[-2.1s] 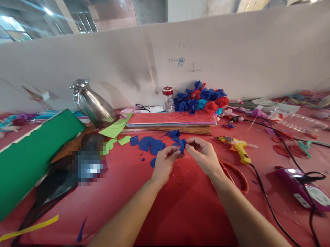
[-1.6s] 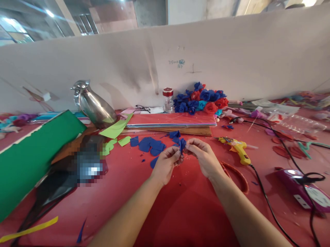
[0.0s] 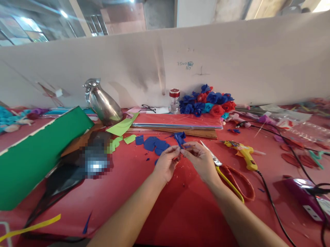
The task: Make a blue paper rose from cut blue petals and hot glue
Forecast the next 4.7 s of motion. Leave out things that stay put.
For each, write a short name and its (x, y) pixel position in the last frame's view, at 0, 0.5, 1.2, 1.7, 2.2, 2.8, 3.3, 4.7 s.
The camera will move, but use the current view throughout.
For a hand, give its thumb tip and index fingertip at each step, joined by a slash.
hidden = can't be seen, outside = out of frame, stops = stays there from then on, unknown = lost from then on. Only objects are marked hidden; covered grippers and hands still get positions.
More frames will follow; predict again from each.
rolled blue paper rose bud on a stick: (180, 142) (177, 145) (176, 145) (176, 145) (174, 146) (178, 142) (178, 141) (168, 134)
scissors with yellow and red handles: (222, 167) (222, 167) (222, 167) (222, 167) (222, 167) (222, 167) (222, 167) (209, 151)
left hand: (182, 149)/(178, 149) (175, 143)/(175, 146) (173, 144)/(173, 147) (173, 144)/(170, 145) (169, 143)/(168, 146) (183, 151)/(181, 150) (181, 148)/(177, 149) (173, 143)/(171, 143)
right hand: (181, 151)/(183, 147) (182, 153)/(179, 148) (181, 153)/(178, 149) (180, 153)/(178, 150) (180, 154)/(177, 151) (183, 151)/(182, 149) (184, 152)/(180, 149) (204, 165)/(209, 150)

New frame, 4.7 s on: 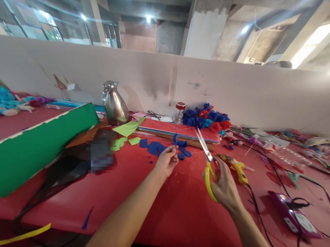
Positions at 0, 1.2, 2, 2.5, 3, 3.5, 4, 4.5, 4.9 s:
rolled blue paper rose bud on a stick: (175, 140) (173, 139) (171, 140) (170, 142) (179, 140) (191, 147) (188, 150) stops
scissors with yellow and red handles: (210, 160) (193, 157) (192, 158) (193, 158) (208, 168) (222, 165) stops
left hand: (179, 149)/(176, 148) (175, 153)/(174, 149) (176, 154)/(174, 149) (176, 152)/(173, 150) (181, 152)/(180, 150) (189, 157)/(187, 157) stops
right hand: (205, 173)/(210, 160) (194, 165)/(193, 154) (194, 165)/(193, 154) (194, 165)/(195, 155) (210, 171)/(210, 168) (187, 155)/(185, 154) (187, 158)/(184, 160) (186, 157)/(184, 161) (187, 158)/(186, 159)

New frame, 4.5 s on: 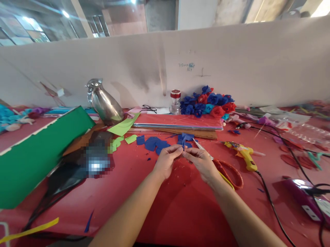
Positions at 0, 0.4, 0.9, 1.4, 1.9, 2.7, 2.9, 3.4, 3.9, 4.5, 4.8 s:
left hand: (185, 149)/(185, 149) (186, 151)/(184, 150) (189, 152)/(186, 154) (187, 151)/(185, 153) (187, 151)/(184, 152) (187, 152)/(184, 153) (187, 151)/(183, 154) (181, 147)/(180, 147) (177, 145)/(177, 149) (178, 146)/(176, 149) (176, 147)/(178, 145)
right hand: (182, 152)/(181, 155) (183, 152)/(183, 153) (196, 145)/(190, 142) (194, 148)/(190, 149) (193, 149)/(188, 150) (190, 145)/(189, 150) (188, 146)/(188, 151) (179, 153)/(178, 155) (178, 155)/(178, 157) (180, 152)/(180, 155) (181, 152)/(180, 155)

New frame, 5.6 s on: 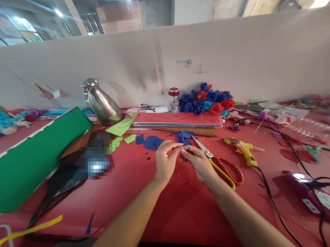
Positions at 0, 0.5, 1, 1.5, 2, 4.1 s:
yellow hot glue gun: (245, 149) (245, 149) (245, 149) (245, 149) (245, 149) (248, 136)
left hand: (181, 147)/(183, 146) (185, 148)/(185, 147) (184, 148)/(181, 149) (183, 146)/(180, 150) (186, 148)/(183, 155) (177, 145)/(176, 147)
right hand: (181, 150)/(179, 152) (182, 150)/(183, 156) (180, 151)/(181, 153) (183, 148)/(184, 152) (194, 144)/(189, 138) (227, 143)/(231, 139)

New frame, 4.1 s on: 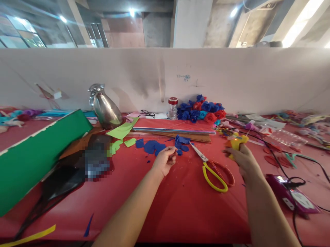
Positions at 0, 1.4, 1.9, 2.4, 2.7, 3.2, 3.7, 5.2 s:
yellow hot glue gun: (237, 142) (201, 150) (202, 150) (202, 151) (202, 151) (204, 151) (204, 151) hidden
right hand: (220, 148)/(223, 145) (193, 155)/(191, 153) (194, 155)/(193, 156) (193, 156)/(190, 153) (193, 156)/(193, 155) stops

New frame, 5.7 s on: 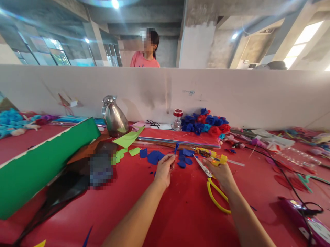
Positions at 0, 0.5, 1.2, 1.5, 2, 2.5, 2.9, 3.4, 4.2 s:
rolled blue paper rose bud on a stick: (176, 148) (180, 153) (182, 156) (182, 155) (182, 156) (183, 156) (181, 152) (180, 151) (183, 154)
yellow hot glue gun: (214, 158) (204, 162) (204, 162) (205, 163) (205, 163) (206, 164) (211, 162) (208, 162) (204, 165)
left hand: (177, 156)/(175, 158) (180, 160)/(178, 161) (180, 161)/(178, 163) (180, 160)/(179, 162) (181, 161)/(179, 163) (180, 161)/(180, 162) (180, 160)/(179, 161) (181, 158)/(178, 161) (183, 162)/(180, 164)
right hand: (202, 159)/(205, 162) (192, 165)/(192, 162) (192, 164)/(192, 161) (192, 165)/(192, 161) (192, 165)/(192, 163) (193, 165)/(193, 162) (197, 162)/(196, 158) (195, 163)/(195, 161) (193, 166)/(192, 162)

